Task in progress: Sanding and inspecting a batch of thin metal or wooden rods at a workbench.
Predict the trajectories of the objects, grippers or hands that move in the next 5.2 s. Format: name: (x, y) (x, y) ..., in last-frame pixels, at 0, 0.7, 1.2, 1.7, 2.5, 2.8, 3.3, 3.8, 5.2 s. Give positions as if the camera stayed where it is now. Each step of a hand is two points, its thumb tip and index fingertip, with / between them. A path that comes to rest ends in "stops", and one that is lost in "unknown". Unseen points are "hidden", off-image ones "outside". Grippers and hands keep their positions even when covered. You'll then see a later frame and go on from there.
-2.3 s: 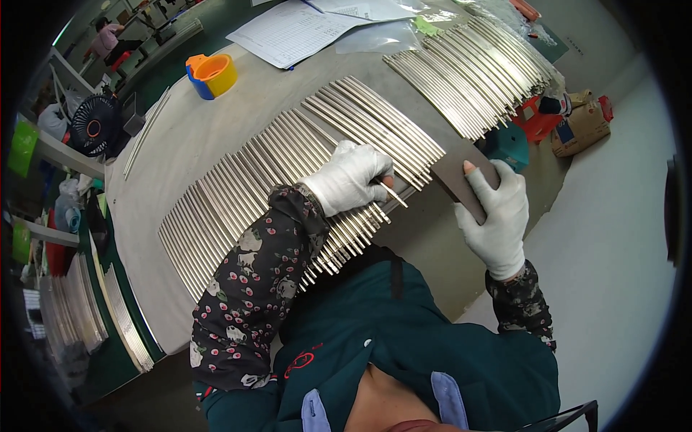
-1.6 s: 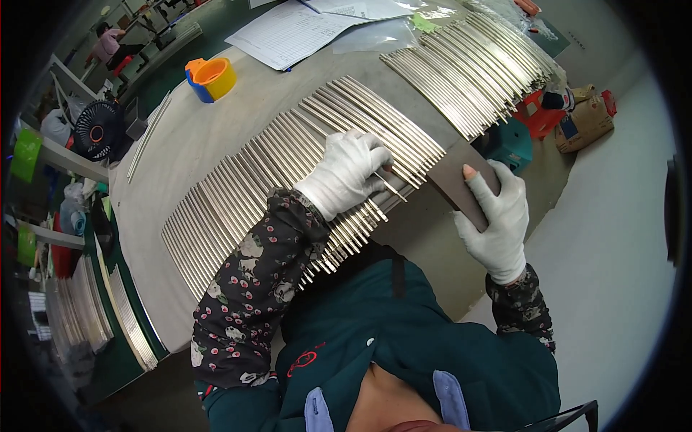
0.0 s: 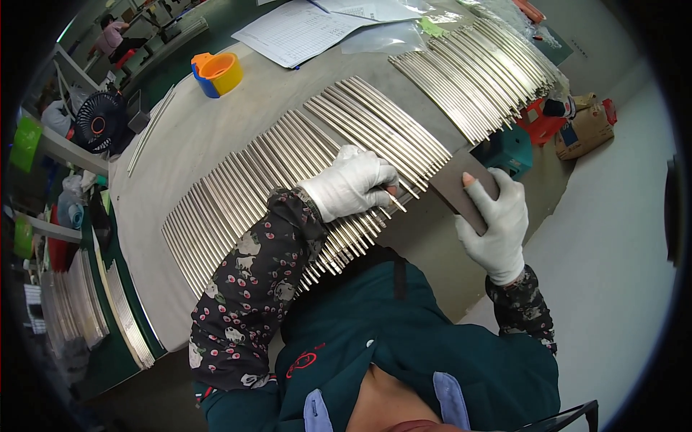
dark brown sanding block: (464, 189) (462, 186) (458, 196) (436, 195) (449, 182) (463, 175) (470, 183) (449, 199) (468, 185)
left hand: (389, 206)/(385, 194) (383, 199)/(385, 185) (377, 214)/(374, 198) (384, 209)/(379, 195) (382, 204)/(380, 193) (386, 195)/(378, 193) (374, 189)/(376, 179) (371, 218)/(376, 205) (382, 211)/(380, 199)
right hand: (449, 231)/(452, 192) (461, 216)/(469, 175) (453, 232)/(460, 187) (434, 236)/(433, 195) (439, 224)/(443, 184) (445, 216)/(450, 178) (466, 211)/(475, 171) (446, 233)/(454, 191) (463, 213)/(472, 173)

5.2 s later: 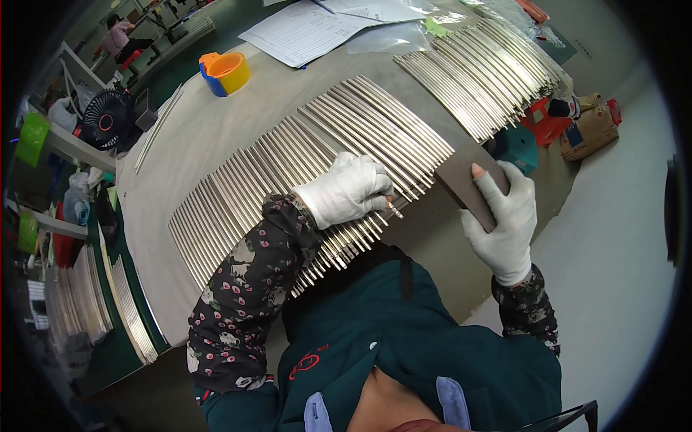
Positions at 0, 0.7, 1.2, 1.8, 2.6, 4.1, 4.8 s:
dark brown sanding block: (472, 183) (454, 197) (444, 191) (465, 181) (476, 182) (446, 197) (469, 185)
left hand: (387, 208)/(385, 196) (377, 218)/(376, 202) (384, 211)/(378, 201) (384, 212)/(380, 199) (378, 201)/(379, 189) (385, 215)/(382, 204) (385, 214)/(383, 203)
right hand: (467, 211)/(476, 170) (450, 236)/(454, 190) (437, 232)/(437, 192) (458, 212)/(464, 171) (474, 212)/(482, 168) (442, 242)/(437, 205) (466, 214)/(475, 172)

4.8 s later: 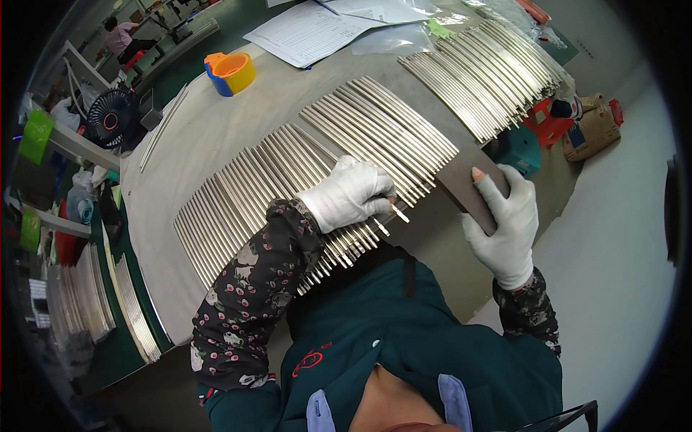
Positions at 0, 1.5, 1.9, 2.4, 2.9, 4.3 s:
dark brown sanding block: (472, 186) (424, 222) (413, 237) (436, 206) (492, 188) (402, 242)
left hand: (389, 214)/(387, 203) (382, 212)/(379, 199) (378, 214)/(377, 199) (375, 214)/(373, 199) (358, 182)/(365, 144) (355, 170)/(339, 123)
right hand: (469, 214)/(478, 172) (438, 243)/(438, 202) (428, 258)/(422, 218) (441, 237)/(440, 197) (483, 221)/(495, 178) (421, 265)/(409, 226)

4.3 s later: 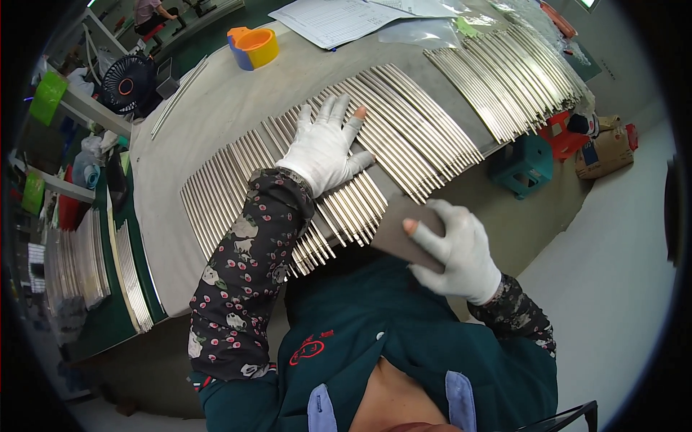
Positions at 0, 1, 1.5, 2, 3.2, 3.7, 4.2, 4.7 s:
dark brown sanding block: (410, 232) (422, 224) (457, 176) (465, 196) (471, 183) (428, 211) (484, 200) (428, 217)
right hand: (426, 258)/(420, 217) (437, 246)/(435, 200) (453, 205)/(467, 163) (459, 228)/(475, 181) (456, 223)/(464, 180) (442, 242)/(442, 198) (478, 228)/(493, 184) (434, 253)/(435, 211)

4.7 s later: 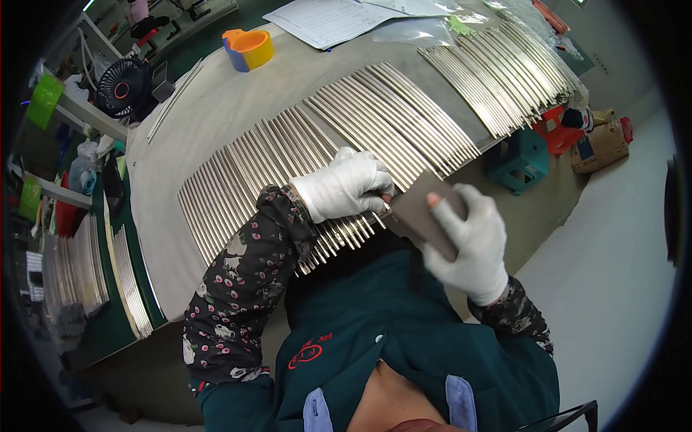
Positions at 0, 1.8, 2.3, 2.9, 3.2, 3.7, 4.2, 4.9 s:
dark brown sanding block: (426, 212) (435, 221) (445, 230) (468, 212) (458, 211) (460, 187) (434, 198) (414, 223)
thin silver metal rod: hidden (339, 169) (339, 169) (346, 162) (347, 161) (348, 159) stops
left hand: (381, 213)/(382, 199) (364, 171)/(359, 116) (350, 171)/(340, 118) (366, 187)/(373, 172) (370, 202)/(379, 192) (385, 206)/(384, 192) (383, 204)/(385, 190) (381, 202)/(385, 192)
right hand: (433, 247)/(433, 206) (434, 253)/(446, 214) (442, 261)/(450, 217) (464, 244)/(476, 199) (456, 245)/(467, 197) (446, 229)/(452, 184) (434, 235)/(434, 193) (428, 239)/(430, 197)

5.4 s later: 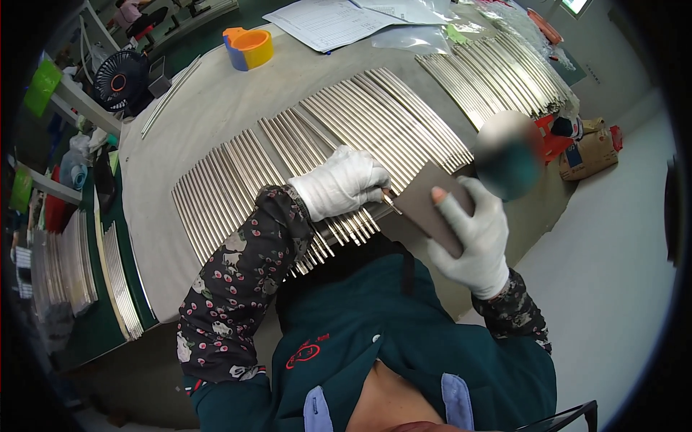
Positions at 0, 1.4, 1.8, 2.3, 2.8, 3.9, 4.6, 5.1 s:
dark brown sanding block: (434, 205) (435, 195) (406, 222) (448, 180) (441, 198) (446, 184) (394, 235) (459, 183)
left hand: (383, 200)/(380, 192) (374, 213)/(372, 199) (371, 212)/(372, 198) (375, 208)/(374, 195) (374, 205)/(375, 190) (370, 216)/(369, 203) (376, 209)/(368, 200) (369, 202)/(372, 188)
right hand: (437, 231)/(439, 190) (428, 234)/(429, 194) (420, 241)/(417, 201) (435, 222)/(441, 178) (441, 228)/(448, 184) (433, 223)/(437, 182) (417, 251)/(412, 211) (457, 212)/(466, 169)

